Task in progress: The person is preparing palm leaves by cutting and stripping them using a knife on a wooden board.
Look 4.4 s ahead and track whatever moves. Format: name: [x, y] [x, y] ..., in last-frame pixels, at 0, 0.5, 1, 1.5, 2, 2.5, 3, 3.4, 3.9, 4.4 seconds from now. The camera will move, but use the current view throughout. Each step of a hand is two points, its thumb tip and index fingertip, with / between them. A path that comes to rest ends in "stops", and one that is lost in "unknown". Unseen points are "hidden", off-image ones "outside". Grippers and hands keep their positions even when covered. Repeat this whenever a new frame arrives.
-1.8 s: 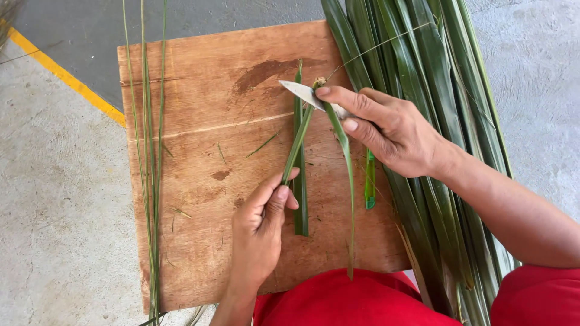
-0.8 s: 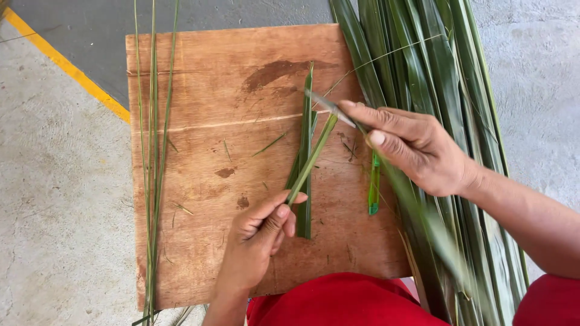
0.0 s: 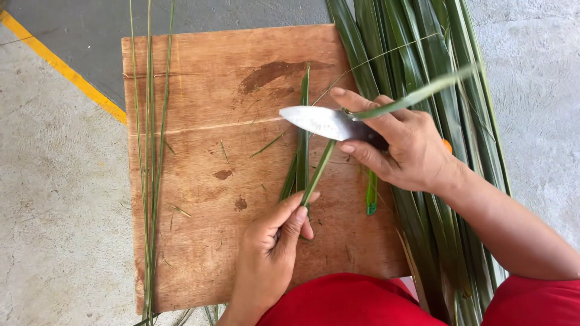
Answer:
knife with orange handle: [361, 130] [349, 119] [368, 132] [363, 113] [369, 111] [375, 110] [385, 101] [392, 83] [342, 182] [338, 182]
long green palm leaf rib: [319, 169] [318, 164] [320, 165] [317, 170] [267, 213] [251, 152] [305, 134] [319, 146] stops
left hand: [301, 211]/[311, 190] [293, 215]/[313, 202] [292, 219]/[311, 209] [294, 212]/[313, 208] [262, 250]/[280, 249] [252, 183]/[257, 155] [293, 154]/[302, 147] [289, 203]/[299, 194] [302, 192]/[311, 197] [303, 194]/[314, 197]
right hand: [340, 153]/[342, 83] [349, 137]/[336, 98] [373, 117]/[341, 128] [343, 136]/[325, 108] [420, 83]/[417, 69] [343, 125]/[329, 82] [347, 88]/[343, 93] [351, 64]/[351, 76] [319, 206]/[327, 146] [324, 207]/[306, 152]

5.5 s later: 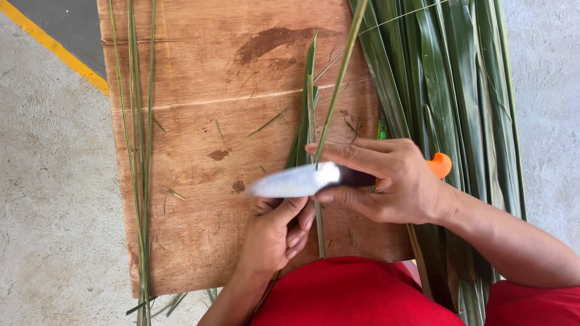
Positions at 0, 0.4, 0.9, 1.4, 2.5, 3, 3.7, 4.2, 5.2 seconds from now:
knife with orange handle: [349, 176] [349, 182] [342, 189] [340, 195] [391, 107] [409, 56] [368, 129] [476, 58] [423, 55]
long green palm leaf rib: [325, 131] [331, 130] [335, 136] [340, 140] [341, 126] [334, 135] [316, 151] [298, 166] [230, 142]
left hand: [302, 191]/[315, 203] [309, 192]/[320, 192] [320, 194]/[322, 190] [323, 202]/[325, 199] [301, 220]/[311, 224] [283, 247]/[291, 251] [297, 180]/[312, 169] [279, 192]/[295, 196] [225, 153]/[243, 159]
right hand: [332, 191]/[323, 137] [335, 201]/[332, 134] [335, 218]/[316, 148] [343, 229]/[317, 165] [360, 128]/[410, 24] [384, 67]/outside [369, 142]/[349, 94] [479, 24]/[454, 66] [383, 69]/outside

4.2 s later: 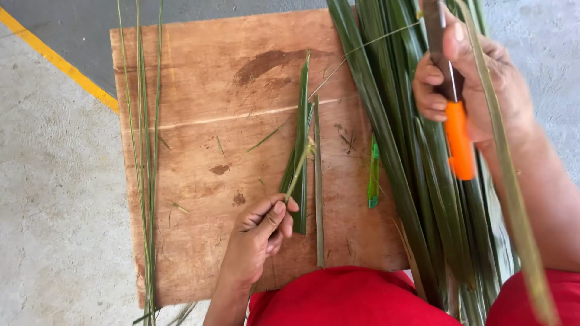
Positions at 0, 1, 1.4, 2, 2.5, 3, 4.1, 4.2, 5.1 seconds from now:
knife with orange handle: [449, 72] [404, 71] [436, 33] [351, 142] [351, 122] [348, 139] [364, 143] [358, 144] [367, 137]
long green palm leaf rib: [296, 177] [232, 155] [253, 155] [312, 172] [324, 161] [321, 168] [325, 169] [326, 169] [319, 158]
left hand: [279, 201]/[294, 205] [228, 166]/[245, 171] [247, 168]/[267, 169] [306, 193]/[317, 189] [308, 194]/[324, 195] [314, 192]/[326, 178] [317, 194]/[328, 179] [320, 195]/[330, 179] [313, 189]/[325, 170]
right hand: [446, 43]/[431, 80] [370, 85]/[370, 23] [409, 50]/[431, 13] [321, 164]/[324, 96] [368, 133]/[345, 117] [367, 141]/[334, 127] [360, 126]/[340, 151] [355, 144]/[325, 145] [363, 106]/[318, 134]

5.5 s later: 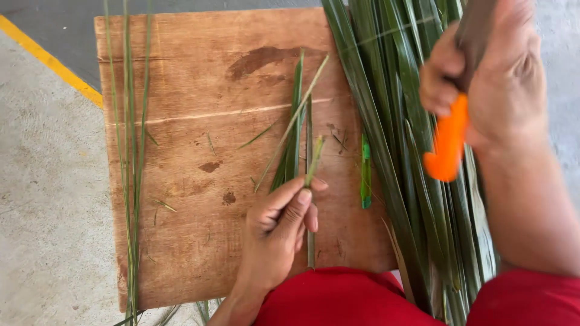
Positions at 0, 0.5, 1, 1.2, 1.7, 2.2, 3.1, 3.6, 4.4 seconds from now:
knife with orange handle: [467, 68] [388, 111] [439, 53] [426, 51] [343, 130] [348, 114] [345, 97] [319, 175] [311, 168]
long green palm leaf rib: [313, 168] [323, 128] [339, 120] [333, 121] [303, 122] [310, 129] [303, 116] [310, 130] [301, 127]
left hand: [308, 194]/[327, 183] [313, 150]/[329, 162] [293, 200]/[303, 184] [287, 202]/[295, 186] [294, 169]/[303, 158] [300, 179]/[301, 163] [291, 190]/[294, 173] [297, 182]/[296, 168] [292, 176]/[295, 169]
right hand: [506, 32]/[440, 64] [361, 115]/[342, 84] [409, 9]/[418, 25] [404, 2]/[416, 13] [346, 138]/[353, 85] [327, 129]/[340, 68] [339, 109]/[344, 88] [300, 195]/[299, 129] [297, 184]/[289, 144]

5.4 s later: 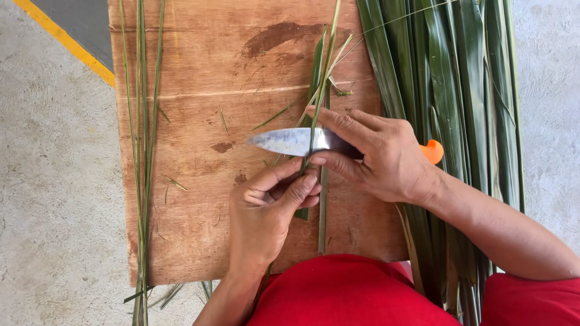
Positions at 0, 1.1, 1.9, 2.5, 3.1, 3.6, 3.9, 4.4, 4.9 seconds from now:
knife with orange handle: [343, 145] [392, 47] [343, 157] [351, 150] [363, 109] [368, 127] [357, 154] [389, 3] [351, 110]
long green palm leaf rib: [317, 113] [301, 122] [315, 115] [322, 111] [323, 125] [319, 100] [320, 108] [321, 121] [318, 116]
left hand: [308, 180]/[307, 162] [288, 194]/[291, 177] [299, 178]/[307, 170] [298, 187]/[305, 171] [300, 196]/[304, 177] [287, 194]/[292, 179] [291, 196]/[296, 180] [288, 216]/[294, 200] [290, 204]/[297, 189]
right hand: [317, 164]/[320, 108] [364, 65]/[368, 24] [313, 182]/[309, 124] [330, 166]/[330, 111] [336, 133]/[339, 75] [340, 139]/[351, 83] [321, 175]/[349, 96] [371, 35]/outside [344, 124]/[335, 83]

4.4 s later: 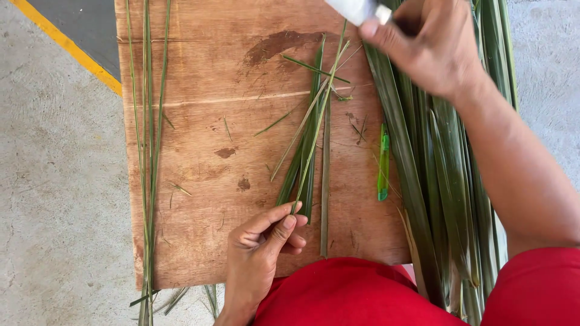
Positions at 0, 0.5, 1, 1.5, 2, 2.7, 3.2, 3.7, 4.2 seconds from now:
knife with orange handle: [381, 14] [347, 115] [356, 120] [372, 83] [385, 63] [328, 180] [331, 174] [331, 174] [339, 170]
long green palm leaf rib: [319, 127] [316, 122] [316, 134] [323, 132] [325, 124] [315, 123] [314, 120] [316, 119] [319, 107]
left hand: [289, 220]/[295, 204] [291, 208]/[297, 194] [298, 194]/[303, 180] [302, 187]/[304, 168] [295, 207]/[304, 194] [303, 183]/[303, 167] [300, 180]/[307, 176] [302, 185]/[308, 178] [299, 181]/[306, 170]
right hand: [364, 44]/[400, 9] [340, 129]/[331, 90] [331, 135]/[351, 66] [332, 97]/[340, 110] [351, 44]/[349, 59] [305, 198]/[306, 136] [307, 197]/[299, 147] [310, 197]/[301, 145] [308, 188]/[301, 134]

